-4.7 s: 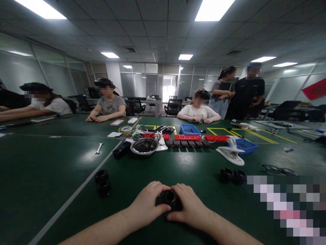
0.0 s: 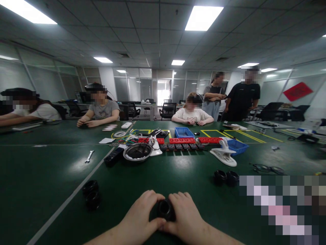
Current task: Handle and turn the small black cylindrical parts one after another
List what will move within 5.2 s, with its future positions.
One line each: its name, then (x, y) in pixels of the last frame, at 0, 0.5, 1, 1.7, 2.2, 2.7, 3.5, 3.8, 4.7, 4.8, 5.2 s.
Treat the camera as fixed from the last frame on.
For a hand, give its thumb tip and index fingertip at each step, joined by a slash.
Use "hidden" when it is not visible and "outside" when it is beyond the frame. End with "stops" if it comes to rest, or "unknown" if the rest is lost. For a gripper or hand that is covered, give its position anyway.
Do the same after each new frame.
black cylindrical plastic fitting: (165, 209) (166, 215) (165, 211) (163, 207) (163, 210) (164, 213) (164, 216) (163, 212) (163, 211) (163, 212) (164, 214)
left hand: (160, 221)/(165, 206) (162, 229)/(168, 212) (166, 231)/(168, 204) (162, 220)/(165, 202) (163, 224)/(165, 205) (163, 230)/(167, 209) (162, 236)/(167, 211) (162, 228)/(163, 208) (164, 225)/(163, 205) (163, 227)/(166, 206) (163, 233)/(167, 210)
right hand: (159, 228)/(168, 209) (167, 239)/(169, 215) (169, 235)/(162, 207) (160, 232)/(163, 205) (162, 234)/(168, 212) (170, 234)/(168, 215) (168, 240)/(169, 215) (160, 236)/(169, 213) (161, 240)/(166, 209) (164, 240)/(163, 209) (166, 236)/(169, 218)

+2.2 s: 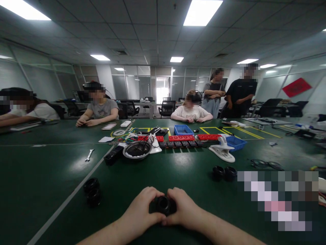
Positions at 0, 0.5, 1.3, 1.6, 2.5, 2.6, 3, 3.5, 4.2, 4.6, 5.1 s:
left hand: (163, 218)/(164, 200) (163, 224)/(167, 204) (162, 229)/(167, 206) (162, 222)/(163, 203) (164, 219)/(163, 200) (163, 221)/(166, 201) (163, 227)/(166, 205) (163, 223)/(168, 200) (162, 217)/(166, 199) stops
right hand: (162, 228)/(168, 207) (170, 227)/(168, 210) (168, 233)/(168, 210) (160, 229)/(169, 208) (161, 233)/(166, 204) (164, 233)/(163, 205) (166, 230)/(169, 212) (170, 224)/(163, 205) (165, 228)/(160, 195) (167, 229)/(166, 208) (169, 228)/(167, 209)

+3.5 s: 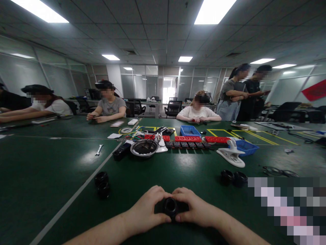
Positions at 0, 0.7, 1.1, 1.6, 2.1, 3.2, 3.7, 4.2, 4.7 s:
left hand: (170, 222)/(174, 200) (168, 216)/(173, 198) (168, 220)/(172, 201) (169, 218)/(173, 200) (169, 219)/(170, 201) (169, 223)/(174, 203) (169, 221)/(169, 202) (170, 230)/(170, 208) (169, 223)/(169, 205)
right hand: (176, 224)/(169, 204) (170, 227)/(166, 194) (172, 228)/(171, 207) (175, 227)/(172, 208) (166, 225)/(171, 203) (178, 228)/(173, 211) (168, 238)/(169, 204) (173, 235)/(176, 212) (173, 233)/(170, 210)

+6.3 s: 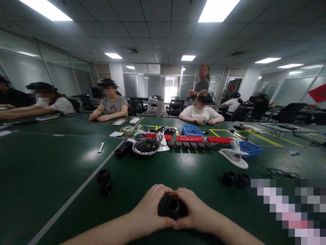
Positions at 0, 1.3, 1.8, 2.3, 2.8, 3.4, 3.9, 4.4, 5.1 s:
left hand: (175, 226)/(174, 197) (171, 214)/(171, 197) (171, 221)/(175, 201) (170, 216)/(171, 200) (170, 214)/(169, 197) (172, 220)/(173, 202) (170, 218)/(174, 200) (171, 216)/(170, 199) (172, 220)/(170, 202)
right hand: (174, 233)/(169, 198) (168, 216)/(176, 206) (177, 224)/(175, 208) (174, 229)/(169, 202) (168, 214)/(177, 205) (175, 226)/(176, 207) (175, 231)/(171, 205) (170, 218)/(177, 208) (167, 225)/(176, 208)

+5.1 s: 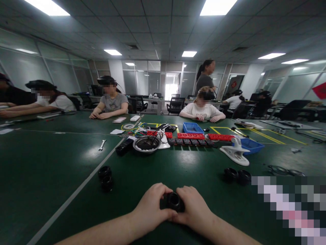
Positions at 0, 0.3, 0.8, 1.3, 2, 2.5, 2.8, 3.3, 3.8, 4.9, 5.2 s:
left hand: (173, 216)/(171, 198) (174, 213)/(174, 197) (172, 212)/(171, 195) (171, 212)/(176, 193) (172, 214)/(176, 195) (172, 210)/(171, 193) (171, 217)/(173, 197) (173, 210)/(171, 194) (171, 222)/(175, 196) (171, 210)/(171, 194) (175, 215)/(174, 192)
right hand: (168, 220)/(177, 204) (173, 222)/(171, 199) (171, 213)/(177, 202) (179, 217)/(174, 203) (174, 220)/(174, 202) (169, 212)/(179, 203) (175, 221)/(172, 203) (169, 209)/(178, 203) (179, 223)/(174, 204) (169, 212)/(177, 201) (176, 218)/(169, 193)

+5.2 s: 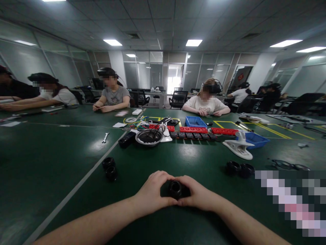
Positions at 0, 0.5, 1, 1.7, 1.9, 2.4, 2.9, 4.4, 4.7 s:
left hand: (177, 204)/(176, 182) (174, 199)/(176, 184) (175, 205)/(177, 189) (175, 209)/(180, 189) (175, 204)/(176, 186) (174, 207)/(179, 187) (174, 203)/(177, 185) (174, 203)/(176, 186) (177, 207)/(176, 190)
right hand: (178, 206)/(171, 184) (171, 203)/(177, 189) (176, 210)/(180, 194) (180, 211)/(178, 197) (173, 207)/(179, 193) (181, 207)/(178, 195) (174, 211)/(172, 188) (176, 208)/(172, 192) (176, 210)/(178, 195)

